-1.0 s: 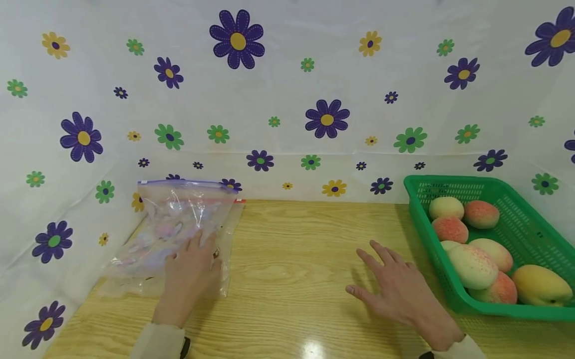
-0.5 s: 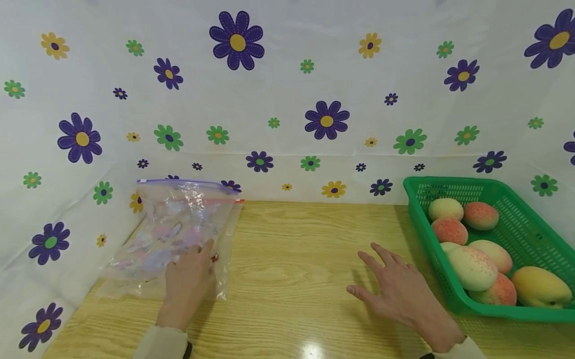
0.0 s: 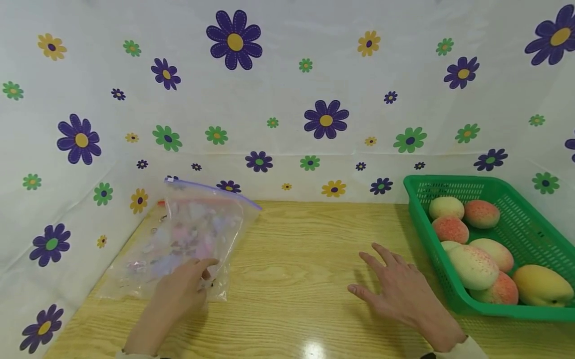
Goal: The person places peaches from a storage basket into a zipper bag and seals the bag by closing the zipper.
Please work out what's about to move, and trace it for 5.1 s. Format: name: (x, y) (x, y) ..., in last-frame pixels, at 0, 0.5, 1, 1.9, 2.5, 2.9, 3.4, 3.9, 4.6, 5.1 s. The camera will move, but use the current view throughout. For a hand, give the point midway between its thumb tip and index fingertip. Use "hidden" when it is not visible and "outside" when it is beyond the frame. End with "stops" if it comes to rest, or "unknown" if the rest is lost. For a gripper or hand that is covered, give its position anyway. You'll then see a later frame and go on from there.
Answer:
clear zipper bag with purple seal: (189, 235) (198, 243) (219, 246) (243, 254) (242, 255) (264, 234) (290, 240) (302, 245) (304, 255) (312, 264)
left hand: (209, 270) (233, 267) (263, 256) (220, 190) (217, 193) (237, 166) (288, 168) (316, 181) (319, 186) (326, 236)
right hand: (342, 264) (339, 266) (342, 264) (346, 266) (351, 266) (362, 247) (368, 231) (367, 234) (339, 237) (339, 239)

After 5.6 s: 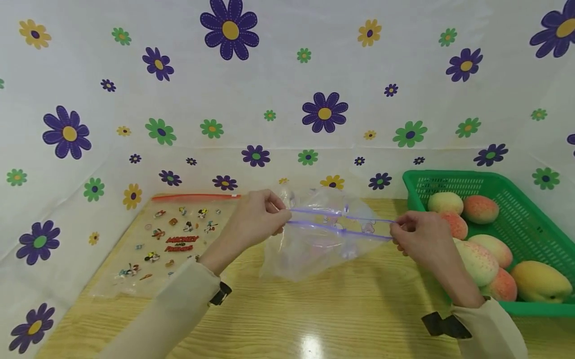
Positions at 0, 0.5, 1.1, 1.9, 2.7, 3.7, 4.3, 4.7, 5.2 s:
clear zipper bag with purple seal: (319, 237) (316, 245) (326, 248) stops
pale peach with pink speckles: (477, 262) (477, 262) (477, 262) (477, 262) (477, 262) (477, 262) (465, 263) (467, 252) (451, 233)
left hand: (283, 213) (282, 226) (302, 226) (308, 222) (308, 221) (304, 222) (304, 222) (305, 223) (309, 224)
right hand: (372, 224) (367, 225) (368, 220) (370, 228) (419, 217) (439, 248) (438, 255) (442, 244) (423, 228)

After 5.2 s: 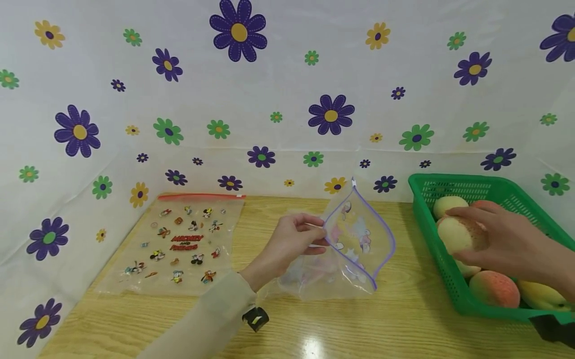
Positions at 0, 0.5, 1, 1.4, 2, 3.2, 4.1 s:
clear zipper bag with purple seal: (332, 251) (335, 255) (333, 261) (333, 264) (330, 265) (330, 265) (334, 258)
pale peach with pink speckles: (460, 237) (416, 224) (367, 236) (361, 245) (344, 254) (340, 259) (333, 260)
right hand: (429, 232) (388, 222) (348, 233) (341, 244) (333, 246) (343, 255) (381, 225)

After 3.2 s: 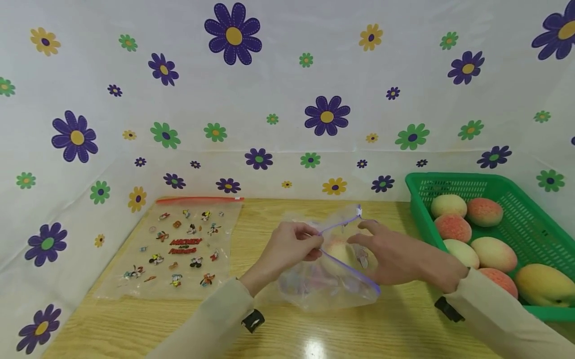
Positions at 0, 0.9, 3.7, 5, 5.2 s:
clear zipper bag with purple seal: (328, 265) (332, 258) (333, 234) stops
pale peach with pink speckles: (336, 258) (329, 259) (312, 255) stops
yellow and red peach: (461, 254) (461, 254) (462, 253) (395, 190) (381, 200)
left hand: (311, 236) (311, 226) (316, 194) (322, 188) (320, 186)
right hand: (341, 255) (378, 224) (431, 248) (368, 197) (356, 206)

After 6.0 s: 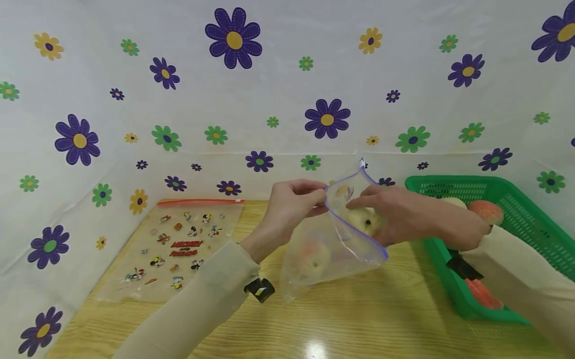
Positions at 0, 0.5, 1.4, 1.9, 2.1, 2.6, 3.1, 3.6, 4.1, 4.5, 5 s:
pale peach with pink speckles: (312, 259) (297, 260) stops
yellow and red peach: (363, 220) (330, 251) (332, 253) (331, 251) stops
mostly red peach: (482, 294) (482, 294) (482, 294) (486, 291) (483, 280) (478, 250) (430, 211) (405, 208) (373, 213) (356, 215) (346, 245)
left hand: (315, 191) (312, 195) (307, 201) (305, 198) (300, 195) (300, 188) (301, 189) stops
right hand: (343, 224) (345, 225) (405, 222) (438, 269) unknown

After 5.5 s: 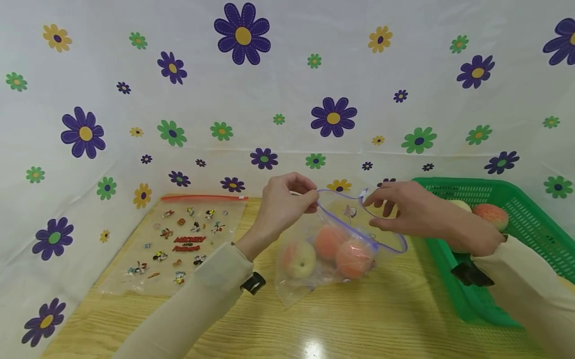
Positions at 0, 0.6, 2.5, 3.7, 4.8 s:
pale peach with pink tip: (500, 254) (500, 254) (492, 258) (379, 226) (356, 226)
left hand: (305, 192) (304, 193) (310, 203) stops
right hand: (354, 215) (418, 215) (464, 251) (358, 228) (338, 227)

